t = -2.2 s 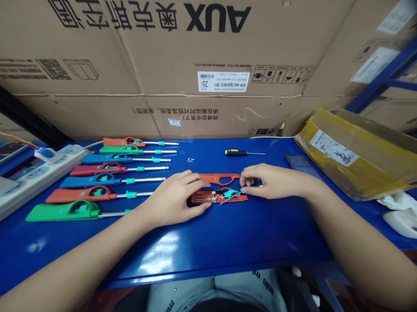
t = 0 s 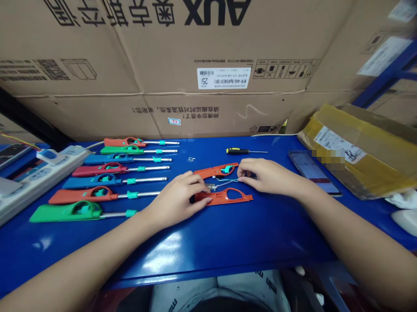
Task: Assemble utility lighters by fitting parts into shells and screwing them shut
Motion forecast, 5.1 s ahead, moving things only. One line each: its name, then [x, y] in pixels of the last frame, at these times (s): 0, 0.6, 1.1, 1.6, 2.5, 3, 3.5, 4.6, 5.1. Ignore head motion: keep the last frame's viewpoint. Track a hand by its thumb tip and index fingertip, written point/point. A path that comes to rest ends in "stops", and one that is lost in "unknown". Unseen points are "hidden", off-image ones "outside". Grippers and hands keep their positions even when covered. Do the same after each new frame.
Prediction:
metal nozzle tube with wires: [248, 178] [255, 174] [257, 170] [270, 183] stops
teal plastic trigger: [227, 170] [227, 170] [227, 170] [227, 170] [214, 185] [211, 184] [220, 187] [237, 171] [243, 159]
left hand: [210, 199]/[212, 196] [202, 187]/[205, 184] [201, 185]/[201, 184] [207, 190]/[211, 189] [215, 193]/[216, 179] [213, 191]/[212, 184] [219, 192]/[221, 186] [215, 178]/[220, 174] [220, 176]/[225, 177]
right hand: [240, 178]/[240, 180] [251, 178]/[252, 176] [252, 173]/[254, 172] [251, 174]/[243, 166] [225, 181]/[222, 183] [234, 180]/[234, 179] [218, 188]/[220, 191] [238, 178]/[237, 169] [242, 166]/[246, 159]

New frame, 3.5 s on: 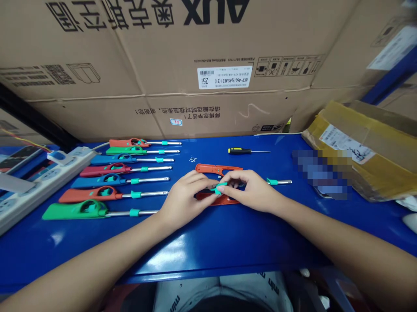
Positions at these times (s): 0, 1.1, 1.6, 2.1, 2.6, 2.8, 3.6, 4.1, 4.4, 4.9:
orange lighter shell half (cover): [219, 169] [223, 170] [224, 169] [234, 167] [219, 169] stops
metal nozzle tube with wires: [271, 182] [271, 182] [271, 182] [289, 189] [269, 194] [265, 196] [269, 204] [270, 203] [270, 202] [260, 197]
teal plastic trigger: [220, 188] [238, 171] [244, 160] [250, 154] [237, 176] [238, 182] [234, 190] [233, 189] stops
left hand: [219, 193]/[221, 186] [216, 178]/[221, 174] [221, 176]/[226, 178] [238, 177]/[241, 176] [223, 189]/[228, 187] stops
right hand: [219, 189]/[220, 192] [238, 179]/[237, 169] [242, 166]/[247, 159] [248, 160]/[245, 152] [234, 185]/[236, 178] [233, 187]/[236, 184] [232, 195]/[228, 191] [232, 196]/[228, 191] [230, 195]/[232, 185] [231, 193]/[229, 188]

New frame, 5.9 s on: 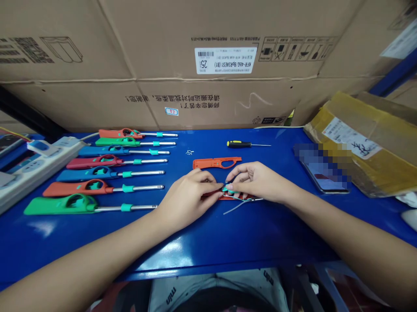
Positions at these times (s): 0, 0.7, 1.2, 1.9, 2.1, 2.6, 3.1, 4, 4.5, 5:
metal nozzle tube with wires: [259, 199] hidden hidden hidden hidden hidden [286, 193] [267, 196] [258, 197] [264, 197]
left hand: [220, 194]/[225, 189] [219, 200]/[224, 189] [220, 199]/[224, 191] [221, 199]/[224, 184] stops
right hand: [226, 190]/[228, 184] [226, 189]/[230, 188] [227, 189]/[229, 193] [228, 188]/[228, 192] [226, 188]/[228, 192] [228, 187]/[229, 190] [231, 187]/[232, 190] [245, 192]/[246, 199] [236, 197]/[242, 194] [241, 197]/[244, 191]

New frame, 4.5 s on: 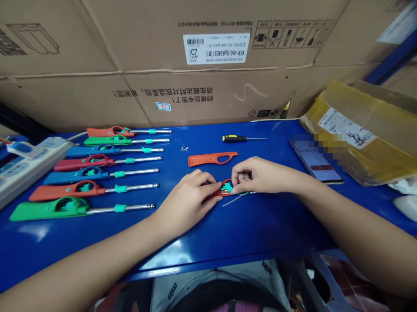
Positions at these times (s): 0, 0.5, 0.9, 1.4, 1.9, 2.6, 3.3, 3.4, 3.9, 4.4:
metal nozzle tube with wires: [254, 192] [260, 191] hidden hidden hidden [252, 186] [256, 191] [256, 191] [251, 187] [246, 189]
left hand: [221, 197]/[225, 189] [220, 196]/[226, 181] [219, 197]/[226, 184] [220, 197]/[225, 184] [220, 196]/[224, 187] [221, 192]/[222, 184] [215, 201]/[219, 179] [211, 201]/[218, 180] [202, 197]/[212, 180] [205, 198]/[214, 185]
right hand: [233, 192]/[238, 189] [238, 193]/[241, 186] [238, 193]/[241, 189] [242, 189]/[241, 194] [242, 201]/[234, 177] [234, 193]/[239, 188] [241, 208]/[239, 184] [245, 207]/[241, 184] [233, 193]/[235, 190] [235, 192]/[236, 194]

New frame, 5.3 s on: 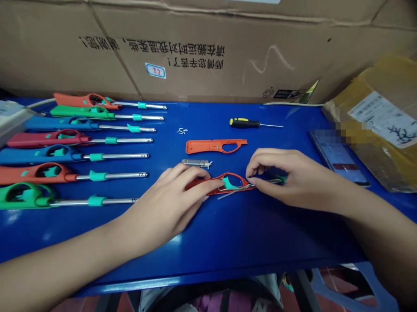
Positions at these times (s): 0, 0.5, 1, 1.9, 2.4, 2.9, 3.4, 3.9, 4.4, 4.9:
left hand: [204, 197]/[225, 185] [206, 197]/[225, 177] [206, 195]/[224, 176] [207, 195]/[223, 175] [208, 197]/[223, 179] [208, 197]/[222, 185] [207, 198]/[225, 188] [204, 200]/[230, 191] [207, 208]/[231, 195] [208, 205]/[227, 191]
right hand: [252, 180]/[250, 181] [256, 183]/[263, 186] [255, 181]/[260, 187] [244, 184]/[251, 175] [245, 187]/[246, 183] [245, 186]/[245, 186] [245, 183]/[245, 188] [247, 183]/[241, 185] [246, 182]/[242, 183] [237, 185]/[238, 188]

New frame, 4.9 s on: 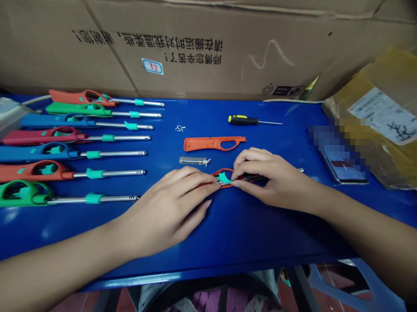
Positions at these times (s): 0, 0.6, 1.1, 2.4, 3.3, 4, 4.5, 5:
orange lighter shell half (base): [215, 177] [213, 181] [215, 177] [208, 182] [212, 184] [210, 185] [212, 186] [215, 187]
clear gas tank: [194, 160] [194, 160] [194, 160] [192, 162] [198, 170] [195, 167] [204, 178] [207, 184]
metal nozzle tube with wires: [266, 176] [266, 178] hidden [273, 177] [279, 172] [275, 173] [280, 170] [280, 167]
left hand: [205, 203]/[225, 189] [206, 204]/[227, 188] [207, 203]/[225, 189] [190, 169]/[192, 161] [194, 172]/[203, 170] [191, 169]/[203, 161] [196, 184]/[212, 174] [200, 195]/[215, 179]
right hand: [235, 183]/[235, 186] [236, 183]/[236, 190] [237, 182]/[235, 187] [229, 191]/[223, 187] [226, 187]/[225, 191] [229, 186]/[230, 191] [229, 183]/[230, 189] [231, 180]/[233, 186]

